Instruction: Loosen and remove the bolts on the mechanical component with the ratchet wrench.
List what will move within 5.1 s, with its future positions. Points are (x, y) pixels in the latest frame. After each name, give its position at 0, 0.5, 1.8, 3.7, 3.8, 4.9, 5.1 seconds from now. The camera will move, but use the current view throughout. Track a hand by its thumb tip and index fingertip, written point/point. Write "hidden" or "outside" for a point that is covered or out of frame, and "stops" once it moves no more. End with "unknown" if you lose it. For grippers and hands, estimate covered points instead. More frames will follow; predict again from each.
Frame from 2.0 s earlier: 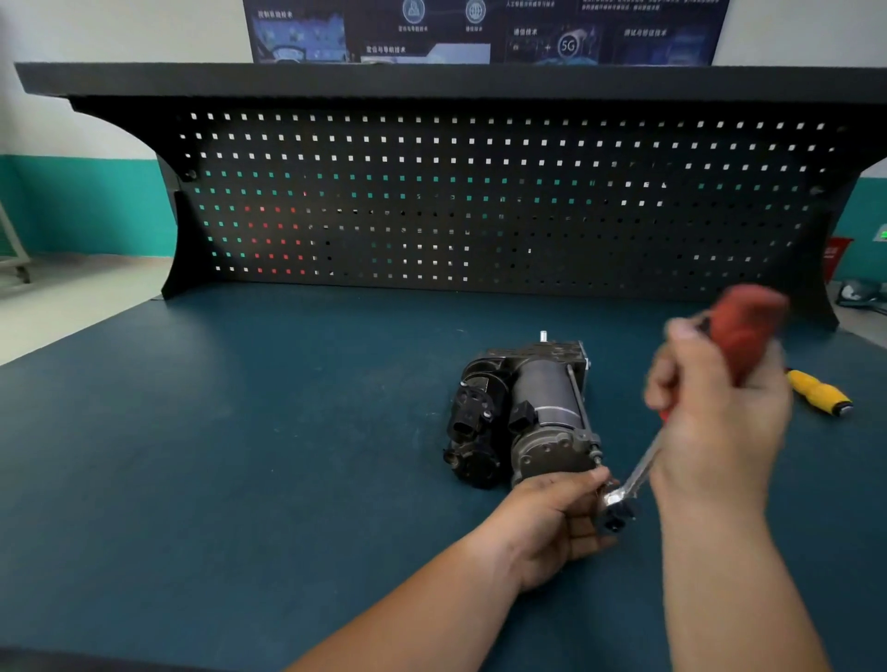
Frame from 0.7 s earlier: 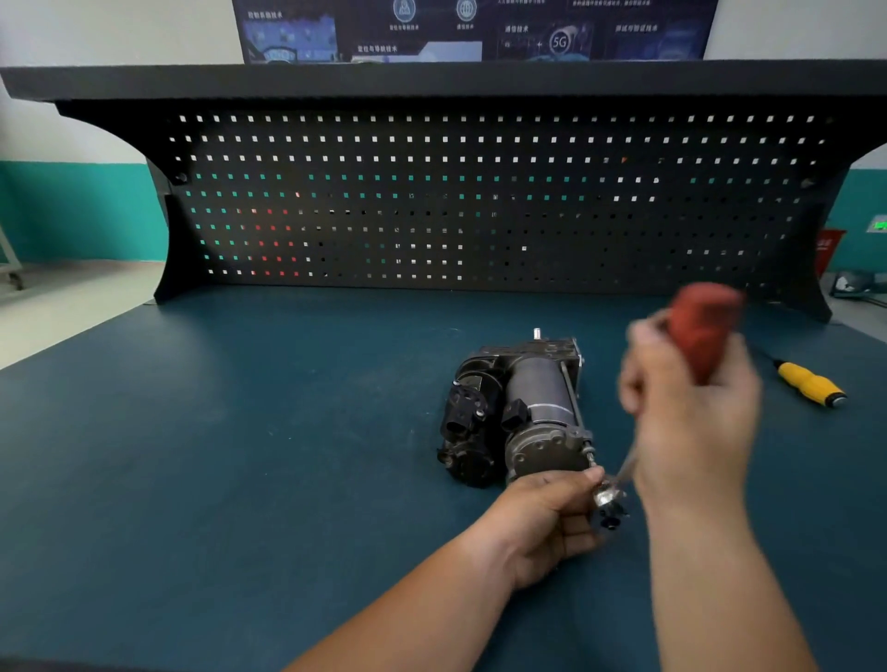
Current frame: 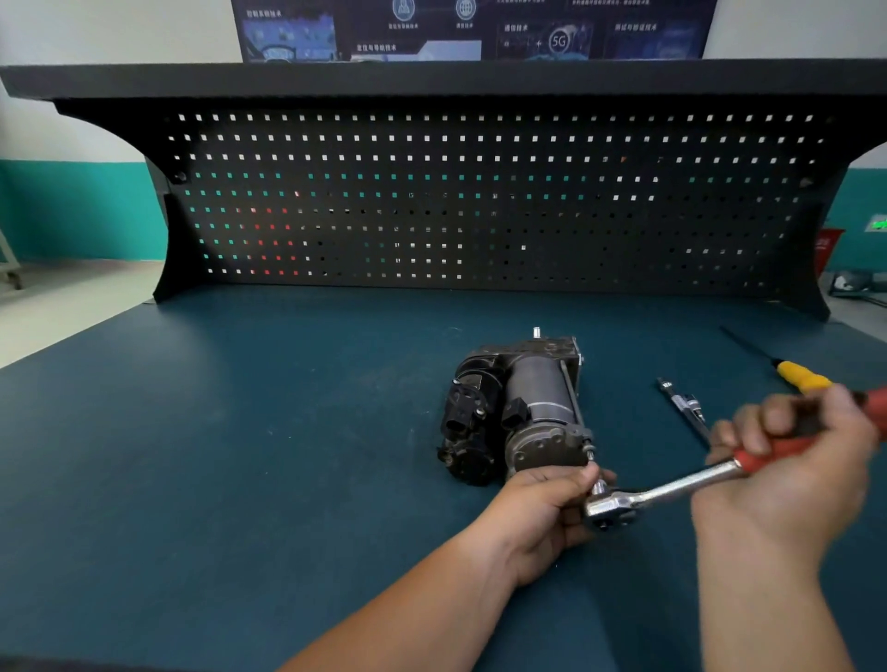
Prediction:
red-handled ratchet wrench: (741, 464) (733, 443) (729, 432) (655, 410) (710, 426) (568, 400) (688, 427)
left hand: (598, 473)/(616, 486) (604, 477)/(622, 496) (603, 473)/(618, 491) (599, 479)/(613, 493) (600, 470)/(620, 497) (595, 493)/(600, 495) (622, 483)/(627, 505)
right hand: (823, 388)/(821, 413) (800, 360)/(803, 380) (791, 342)/(790, 360) (640, 317)/(649, 319) (755, 326)/(763, 345) (503, 370)/(515, 347) (700, 334)/(706, 332)

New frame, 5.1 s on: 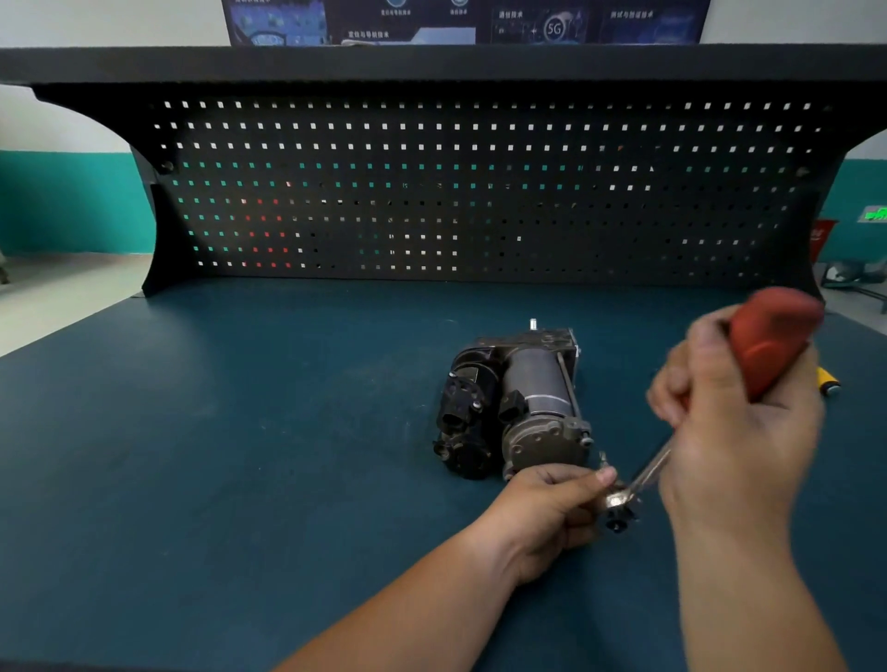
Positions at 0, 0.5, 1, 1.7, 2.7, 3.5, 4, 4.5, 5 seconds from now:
red-handled ratchet wrench: (690, 420) (715, 411) (743, 413) (622, 390) (517, 371) (650, 387) (661, 401) (735, 419) (528, 378)
left hand: (619, 476)/(624, 498) (608, 466)/(608, 484) (608, 459)/(603, 480) (601, 476)/(613, 480) (592, 474)/(604, 480) (593, 461)/(613, 479) (593, 467)/(619, 487) (598, 464)/(621, 480) (598, 484)/(609, 479)
right hand: (703, 323)/(710, 321) (778, 304)/(774, 329) (813, 320)/(806, 338) (581, 319)/(591, 304) (452, 337)/(469, 332) (640, 276)/(656, 283) (687, 292)/(693, 295) (766, 336)/(794, 347) (466, 349)/(484, 339)

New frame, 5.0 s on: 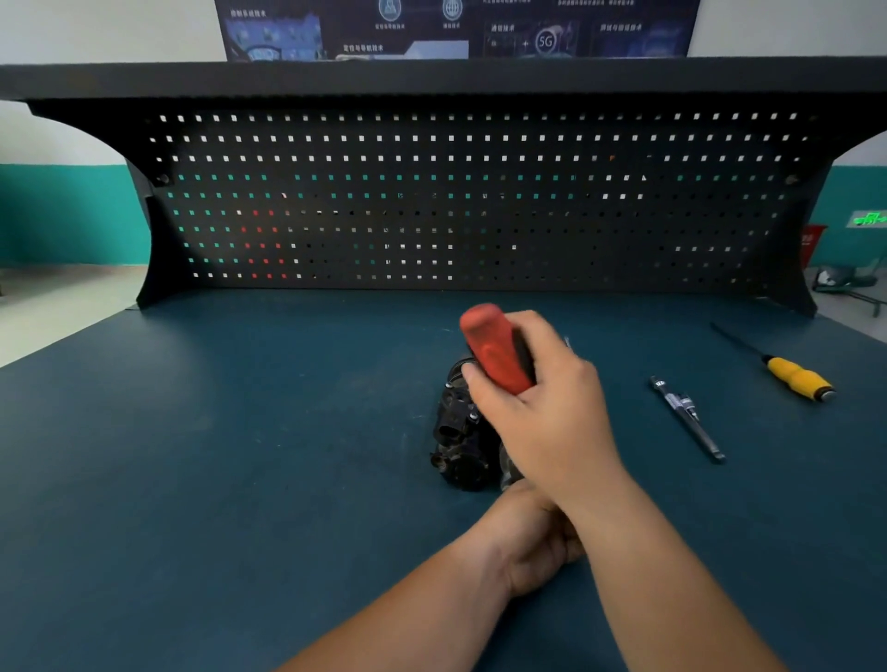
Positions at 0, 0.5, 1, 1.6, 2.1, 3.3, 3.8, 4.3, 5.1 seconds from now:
red-handled ratchet wrench: (524, 391) (751, 465) (649, 400) (695, 421) (742, 451) (754, 471) (490, 413) (733, 442) (476, 432)
left hand: (596, 495)/(607, 490) (597, 472)/(621, 497) (600, 481)/(619, 495) (594, 475)/(621, 493) stops
right hand: (462, 361)/(480, 352) (782, 394)/(818, 405) (612, 313)/(636, 294) (707, 329)/(742, 320) (778, 373)/(807, 380) (806, 411)/(817, 427) (422, 387)/(424, 359) (783, 357)/(809, 360) (402, 407)/(402, 381)

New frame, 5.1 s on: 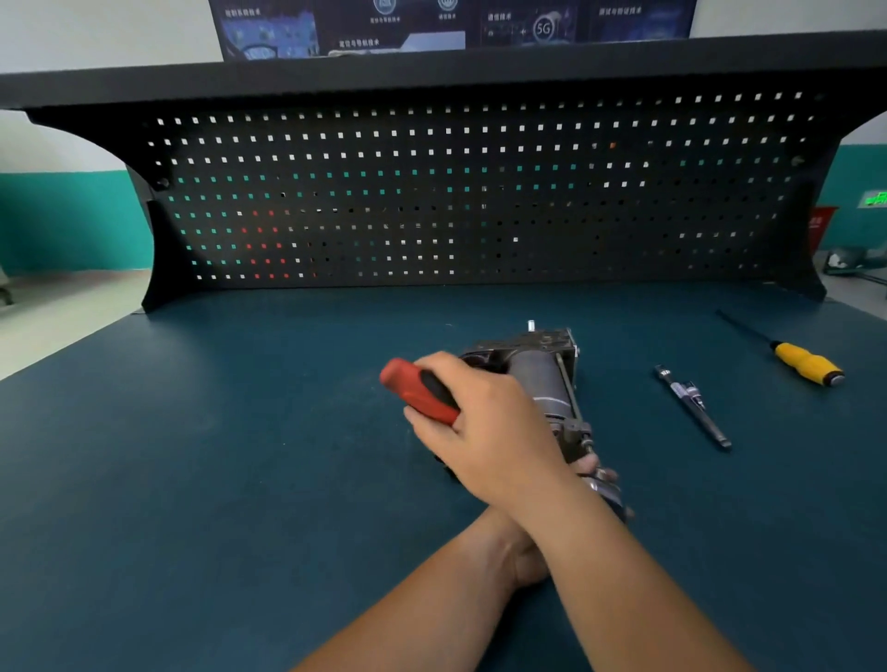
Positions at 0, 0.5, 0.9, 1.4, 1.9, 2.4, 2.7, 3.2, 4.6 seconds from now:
red-handled ratchet wrench: (478, 427) (763, 456) (701, 410) (537, 393) (760, 459) (488, 405) (636, 391) (748, 434) (666, 403)
right hand: (404, 403)/(403, 378) (822, 392)/(827, 404) (732, 309)/(759, 301) (466, 356)/(481, 325) (831, 403)/(829, 412) (415, 380)/(420, 343) (598, 310)/(617, 288) (814, 362)/(813, 369) (677, 295)/(693, 283)

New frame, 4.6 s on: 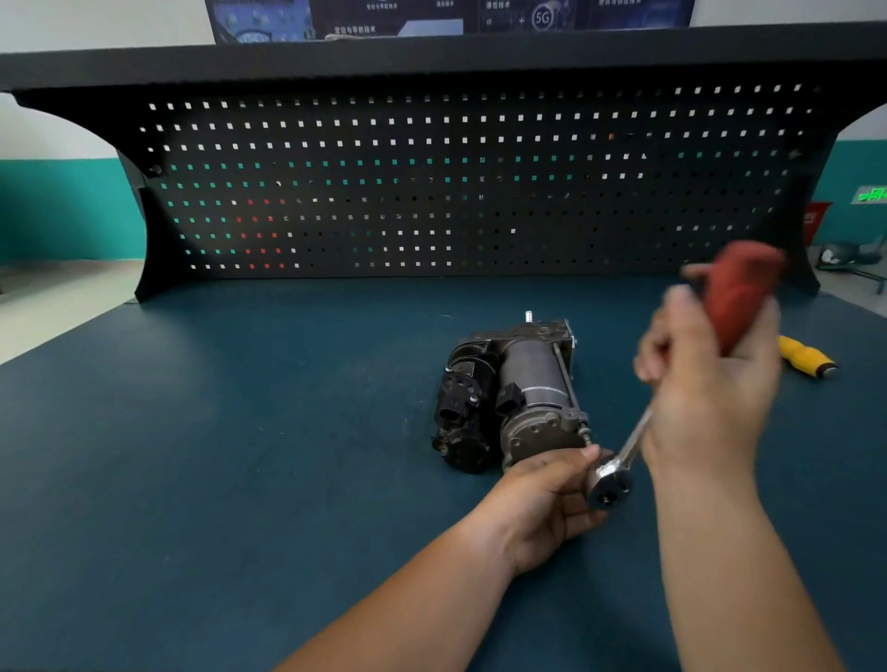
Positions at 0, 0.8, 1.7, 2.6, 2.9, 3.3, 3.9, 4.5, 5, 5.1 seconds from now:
red-handled ratchet wrench: (665, 389) (753, 444) (592, 372) (534, 369) (503, 391) (752, 441) (475, 426) (755, 441) (537, 376) (491, 402)
left hand: (600, 455)/(613, 465) (602, 447)/(618, 470) (595, 476)/(609, 474) (600, 470)/(608, 472) (602, 461)/(609, 469) (595, 456)/(613, 468) (605, 457)/(600, 466) (598, 451)/(615, 469) (599, 458)/(611, 449) (601, 443)/(610, 437)
right hand: (678, 282)/(693, 270) (822, 386)/(812, 399) (535, 317)/(559, 291) (466, 325)/(482, 293) (428, 363)/(433, 318) (816, 375)/(825, 380) (397, 409)/(394, 373) (840, 382)/(830, 388) (457, 350)/(472, 317) (413, 384)/(418, 347)

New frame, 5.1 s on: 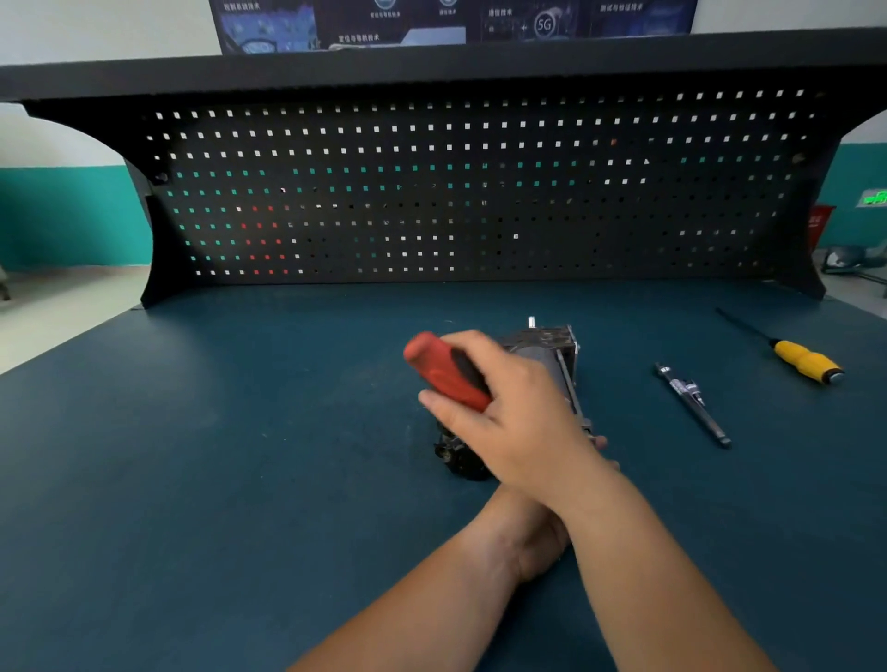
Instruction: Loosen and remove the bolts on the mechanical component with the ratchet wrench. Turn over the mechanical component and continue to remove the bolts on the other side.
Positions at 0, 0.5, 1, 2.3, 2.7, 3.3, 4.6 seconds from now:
red-handled ratchet wrench: (493, 410) (551, 378) (669, 392) (740, 453) (667, 447) (665, 447) (723, 453)
long metal bolt: (572, 394) (575, 395) (578, 396) (499, 509) (185, 386) (232, 403) (238, 400)
grey and black starter motor: (511, 402) (511, 402) (511, 402) (511, 402) (511, 402) (511, 402) (441, 400)
left hand: (604, 451)/(614, 445) (598, 460)/(602, 452) (594, 446)/(611, 452) (522, 615)/(517, 649) (185, 430)/(181, 460) (230, 417)/(210, 420) (393, 408)/(398, 361)
right hand: (415, 392)/(421, 355) (481, 342)/(501, 318) (673, 298)/(691, 281) (638, 441)/(635, 418) (653, 472)/(642, 438) (630, 468)/(626, 443) (461, 420)/(485, 378)

